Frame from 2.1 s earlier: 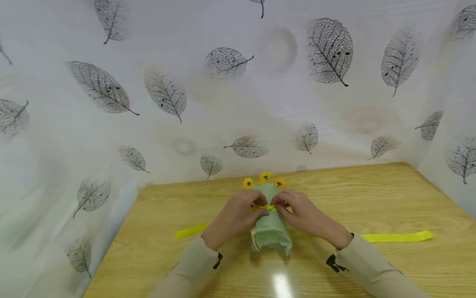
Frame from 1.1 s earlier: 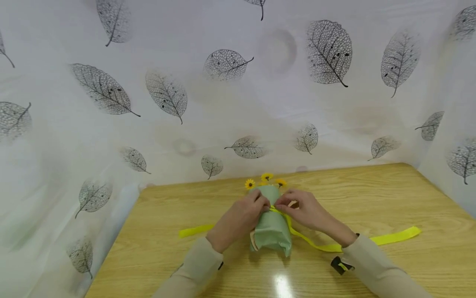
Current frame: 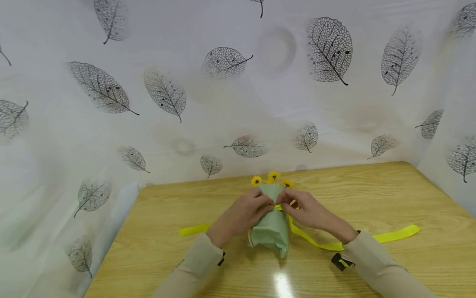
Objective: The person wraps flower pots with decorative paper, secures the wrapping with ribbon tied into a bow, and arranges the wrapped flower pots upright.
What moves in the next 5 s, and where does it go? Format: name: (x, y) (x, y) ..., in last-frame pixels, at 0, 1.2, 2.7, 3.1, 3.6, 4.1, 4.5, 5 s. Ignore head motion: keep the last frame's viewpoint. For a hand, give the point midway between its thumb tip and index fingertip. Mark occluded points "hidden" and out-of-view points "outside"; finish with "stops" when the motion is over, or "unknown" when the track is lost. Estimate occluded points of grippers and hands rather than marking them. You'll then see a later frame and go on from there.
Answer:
left hand: (273, 208) (267, 207) (267, 206) (266, 206) (265, 207) (262, 206) stops
right hand: (279, 205) (276, 207) (278, 222) (283, 226) (287, 222) (292, 227) (302, 230) (320, 219)

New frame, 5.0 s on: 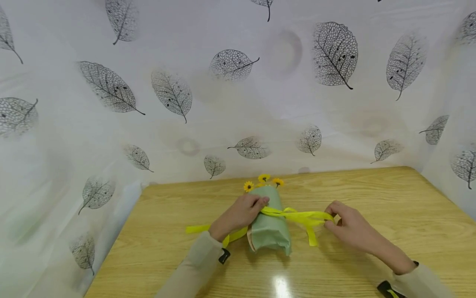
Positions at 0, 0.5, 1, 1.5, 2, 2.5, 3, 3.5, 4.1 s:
left hand: (263, 207) (262, 207) (263, 207) (262, 207) (262, 208) (262, 208) (263, 210) (249, 217) (231, 217)
right hand: (324, 221) (331, 203) (331, 202) (328, 199) (333, 197) (348, 201) (353, 204) (351, 205) (358, 207)

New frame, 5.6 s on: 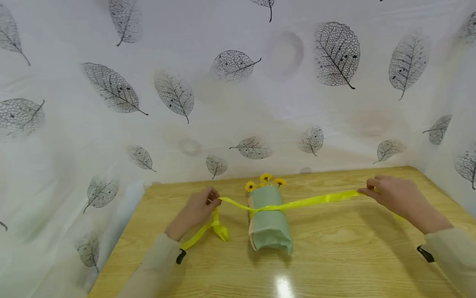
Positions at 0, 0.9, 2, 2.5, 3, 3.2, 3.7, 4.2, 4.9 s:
left hand: (220, 202) (237, 180) (235, 197) (238, 201) (237, 201) (241, 202) (237, 200) (242, 198) (245, 206)
right hand: (364, 195) (341, 207) (348, 212) (369, 211) unknown

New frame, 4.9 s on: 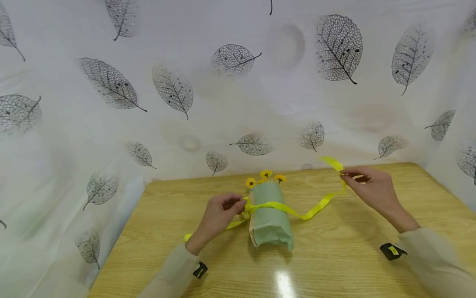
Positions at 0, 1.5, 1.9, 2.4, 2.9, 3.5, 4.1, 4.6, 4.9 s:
yellow ribbon: (271, 204) (263, 206) (259, 205) (257, 203) (256, 205) stops
left hand: (245, 203) (249, 204) (252, 205) (254, 203) (247, 186) (251, 192) (230, 196) (227, 236) (238, 215)
right hand: (342, 176) (263, 197) (260, 202) stops

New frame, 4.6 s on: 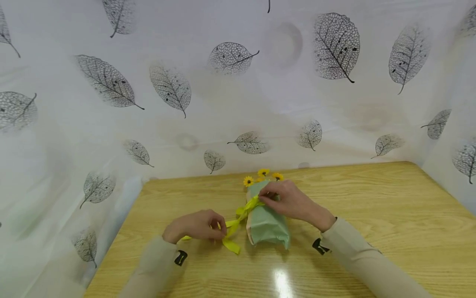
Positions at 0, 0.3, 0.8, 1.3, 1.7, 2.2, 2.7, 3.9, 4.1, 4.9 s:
left hand: (225, 235) (236, 214) (244, 210) (243, 220) (254, 209) (253, 205) (252, 198) (243, 194) (244, 193) (249, 196)
right hand: (259, 201) (259, 200) (259, 200) (259, 199) (257, 201) (256, 204) (257, 203) (314, 196) (321, 199) (277, 205)

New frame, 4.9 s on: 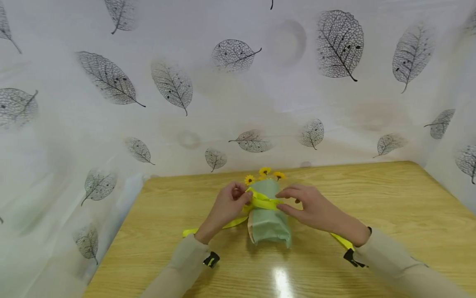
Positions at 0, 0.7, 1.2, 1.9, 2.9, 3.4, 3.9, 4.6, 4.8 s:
left hand: (250, 195) (258, 194) (256, 193) (259, 200) (257, 207) (256, 205) (250, 199) (245, 203) (244, 204)
right hand: (279, 204) (266, 206) (263, 199) (265, 198) (263, 203) (264, 201) (269, 193) (278, 196) (281, 198)

